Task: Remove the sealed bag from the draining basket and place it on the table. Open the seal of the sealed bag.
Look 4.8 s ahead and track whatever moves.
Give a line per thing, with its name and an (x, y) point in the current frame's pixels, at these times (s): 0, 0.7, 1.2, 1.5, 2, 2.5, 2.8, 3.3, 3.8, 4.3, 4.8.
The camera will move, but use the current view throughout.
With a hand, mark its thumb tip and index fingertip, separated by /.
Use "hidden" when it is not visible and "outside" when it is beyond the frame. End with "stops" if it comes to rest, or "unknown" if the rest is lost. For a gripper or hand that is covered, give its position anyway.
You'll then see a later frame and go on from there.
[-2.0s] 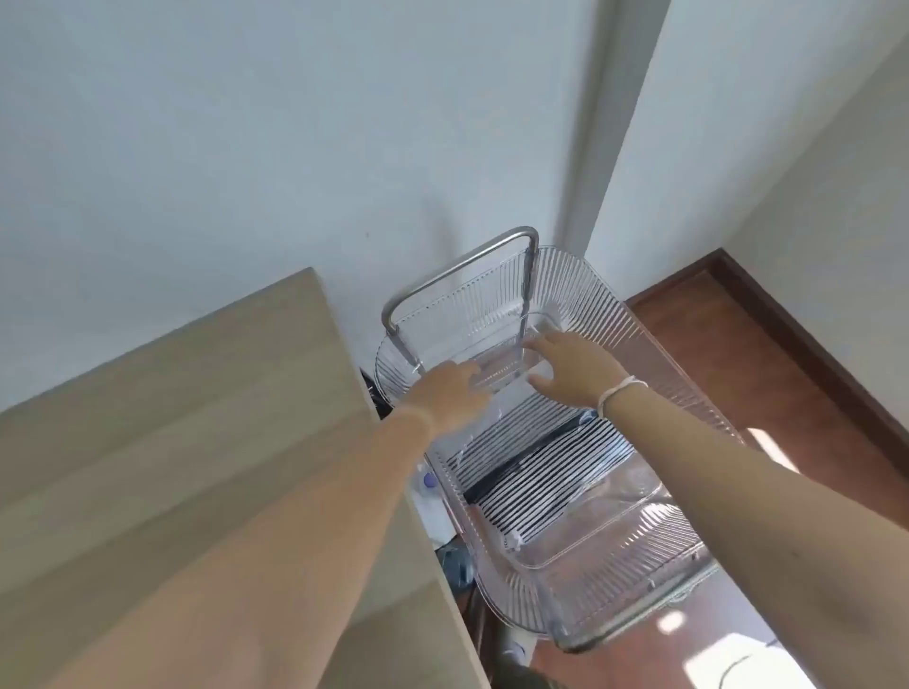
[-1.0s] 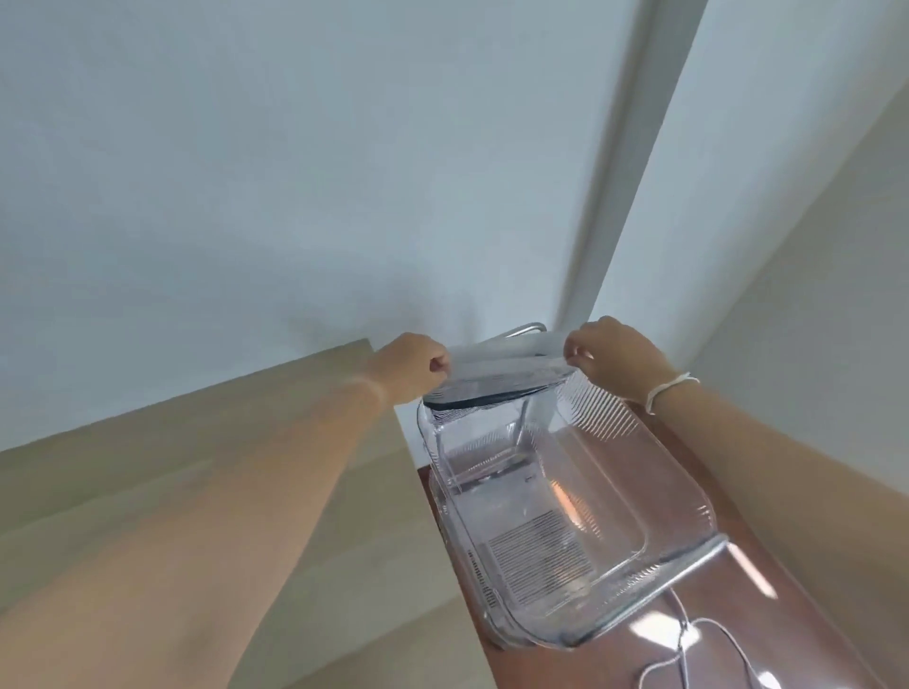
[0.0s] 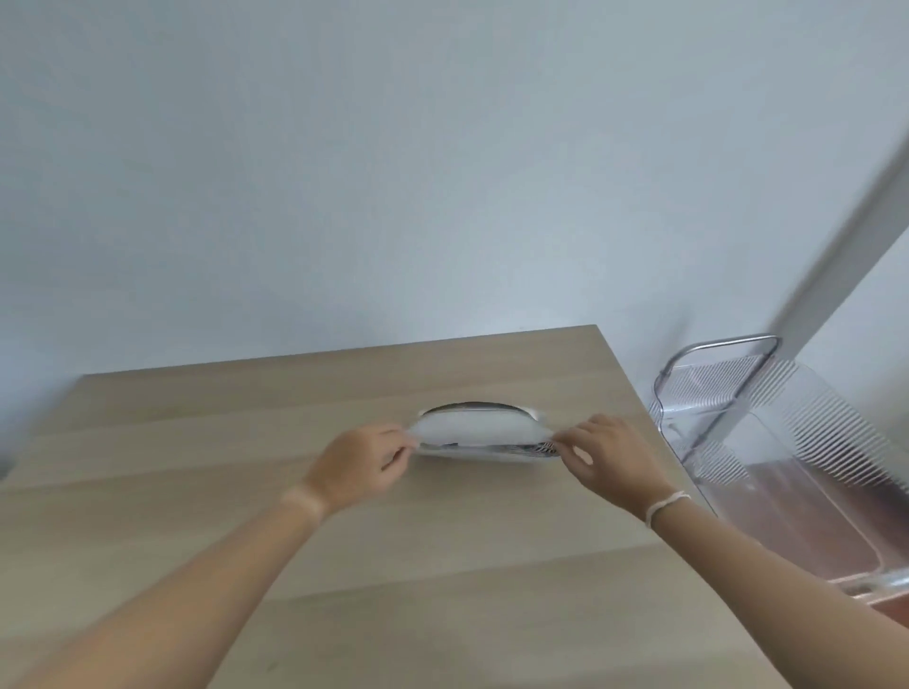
clear zip bag with black stripes: (481, 433) (474, 467) (485, 478) (475, 474) (479, 435) (490, 446) (473, 439) (495, 433) (475, 421) (481, 421) (474, 389)
left hand: (404, 451)/(413, 452) (425, 455)/(434, 442) (439, 457)/(442, 455) (438, 443)/(437, 434) (436, 397)/(425, 413) (451, 404)/(465, 394) (432, 361)/(438, 359) (437, 372)/(453, 359) (413, 349)/(426, 346) (457, 356)/(457, 360) (426, 346)/(435, 334)
right hand: (563, 452)/(562, 451) (498, 443)/(491, 424) (503, 430)/(502, 434) (507, 420)/(509, 424) (520, 374)/(521, 384) (488, 382)/(480, 377) (490, 374)/(483, 384) (505, 356)/(495, 364) (508, 357)/(500, 367) (488, 351)/(479, 353) (522, 347)/(527, 366)

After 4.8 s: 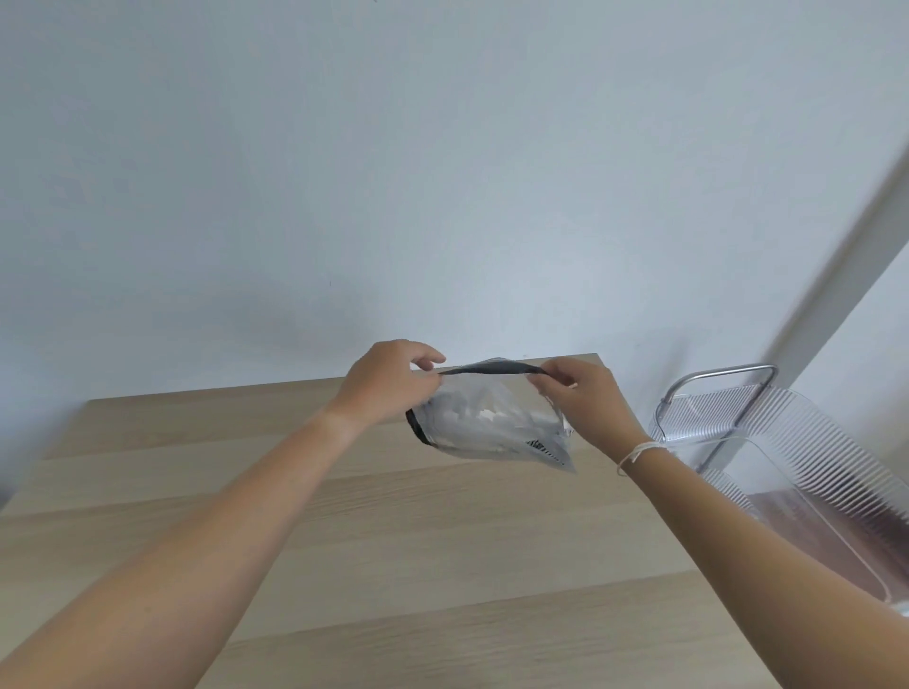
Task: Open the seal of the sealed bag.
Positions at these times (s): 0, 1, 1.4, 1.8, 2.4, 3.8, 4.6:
clear zip bag with black stripes: (490, 416) (474, 437) (476, 437) (468, 442) (468, 446) (492, 428) (470, 435)
left hand: (439, 374)/(448, 362) (449, 374)/(453, 392) (449, 381)/(453, 391) (482, 387)/(498, 370) (465, 379)/(464, 391) (431, 360)/(437, 377) (461, 346)/(483, 344)
right hand: (533, 375)/(538, 393) (524, 401)/(547, 409) (549, 387)/(552, 391) (510, 382)/(512, 388) (519, 416)/(527, 409) (533, 395)/(546, 403) (511, 392)/(514, 385)

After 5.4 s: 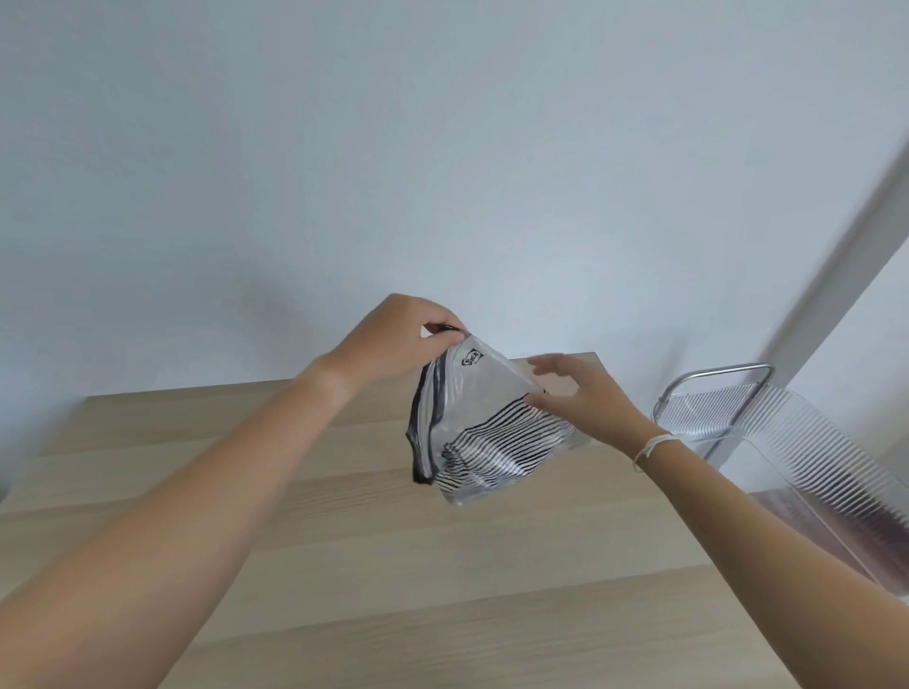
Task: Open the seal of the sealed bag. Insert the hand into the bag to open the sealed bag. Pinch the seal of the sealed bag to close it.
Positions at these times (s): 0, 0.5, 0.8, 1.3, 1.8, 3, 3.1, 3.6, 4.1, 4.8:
clear zip bag with black stripes: (486, 422) (504, 374) (511, 384) (498, 426) (501, 399) (487, 431) (477, 421) (492, 389) (467, 439) (448, 453)
left hand: (458, 335)/(468, 335) (432, 394)/(417, 339) (435, 423)/(432, 391) (459, 413)/(461, 378) (429, 417)/(428, 395) (445, 347)/(452, 352) (424, 340)/(430, 344) (388, 345)/(404, 351) (471, 374)/(463, 382) (473, 389)/(470, 383)
right hand: (523, 397)/(524, 370) (559, 307)/(548, 314) (572, 329)/(581, 312) (481, 370)/(493, 356) (516, 304)/(519, 314) (508, 383)/(513, 389) (529, 383)/(538, 390) (588, 305)/(576, 313) (507, 338)/(514, 346) (494, 361)/(498, 363)

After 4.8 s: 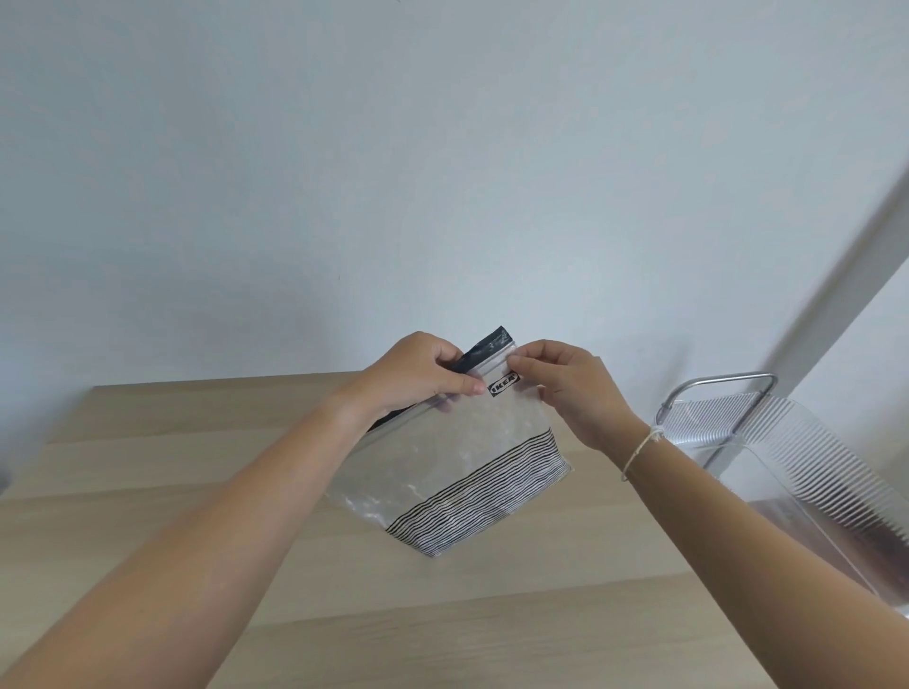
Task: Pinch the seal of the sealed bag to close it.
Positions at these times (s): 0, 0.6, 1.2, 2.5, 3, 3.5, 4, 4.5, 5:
clear zip bag with black stripes: (457, 450) (457, 452) (452, 455) (462, 462) (459, 460) (464, 436) (471, 443) (467, 438) (482, 451)
left hand: (484, 388)/(480, 383) (487, 392)/(478, 392) (494, 389)/(484, 392) (498, 373)/(487, 388) (489, 396)/(474, 403) (479, 390)/(467, 394) (484, 387)/(475, 390) (482, 394)/(470, 401) (483, 406)/(469, 413)
right hand: (505, 361)/(509, 363) (509, 365)/(512, 367) (513, 366)/(516, 370) (517, 360)/(522, 368) (505, 371)/(509, 376) (521, 356)/(515, 364) (534, 344)/(526, 355) (519, 378)/(516, 375) (529, 369)/(533, 371)

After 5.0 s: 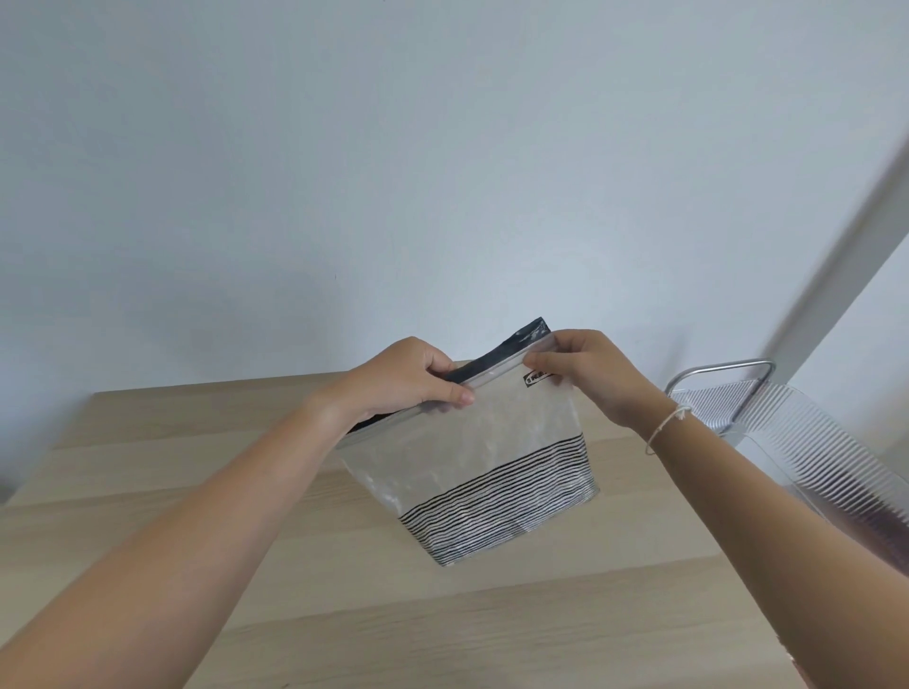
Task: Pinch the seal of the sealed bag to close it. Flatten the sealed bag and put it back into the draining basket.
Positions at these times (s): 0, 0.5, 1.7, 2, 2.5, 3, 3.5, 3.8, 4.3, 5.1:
clear zip bag with black stripes: (479, 443) (480, 425) (490, 423) (490, 416) (499, 412) (509, 405) (505, 403) (492, 404) (477, 511) (475, 508)
left hand: (478, 399)/(464, 406) (473, 393)/(466, 401) (453, 397)/(444, 396) (442, 388)/(421, 388) (433, 376)/(416, 380) (416, 375)/(405, 377) (402, 343)/(402, 354) (378, 335)/(392, 345) (410, 425)/(398, 404) (463, 481)/(454, 446)
right hand: (523, 361)/(526, 363) (535, 353)/(537, 355) (553, 346)/(554, 348) (558, 342)/(559, 344) (572, 339)/(574, 342) (587, 344)/(586, 347) (605, 334)/(594, 358) (606, 351)/(587, 371) (528, 418)/(546, 392) (476, 477)/(496, 441)

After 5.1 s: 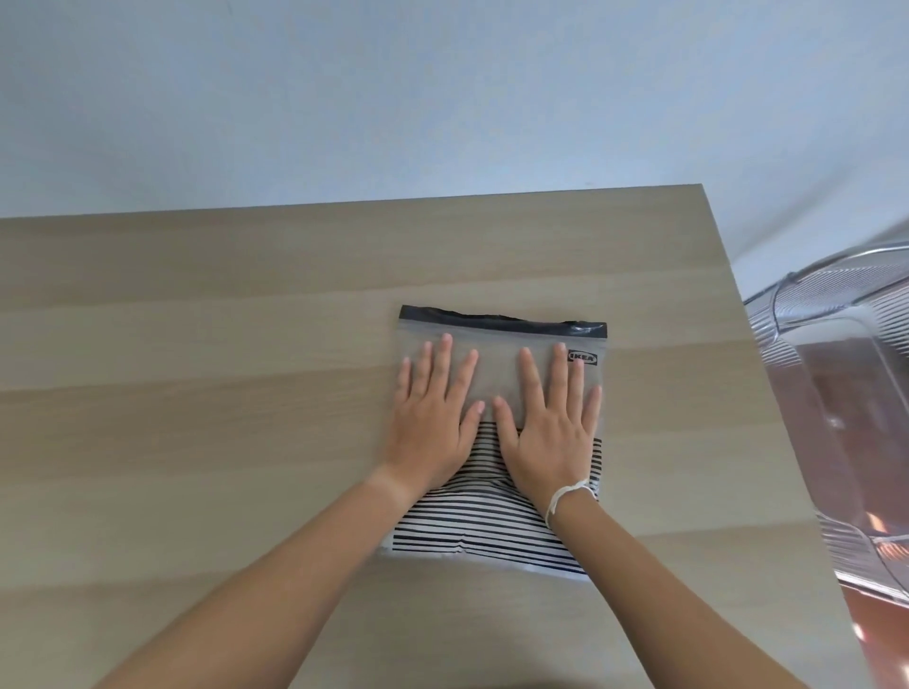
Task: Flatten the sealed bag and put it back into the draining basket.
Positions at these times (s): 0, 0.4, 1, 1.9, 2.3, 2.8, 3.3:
clear zip bag with black stripes: (494, 440) (497, 437) (498, 437) (495, 440) (497, 451) (495, 457) (555, 470)
left hand: (479, 399)/(468, 345) (480, 400)/(469, 348) (479, 403)/(467, 355) (479, 408)/(468, 352) (459, 430)/(448, 374) (425, 426)/(406, 374) (454, 403)/(456, 367)
right hand: (498, 398)/(533, 347) (501, 397)/(528, 347) (502, 399)/(528, 350) (495, 406)/(526, 353) (548, 445)/(573, 393) (582, 483)/(630, 433) (669, 535)/(669, 481)

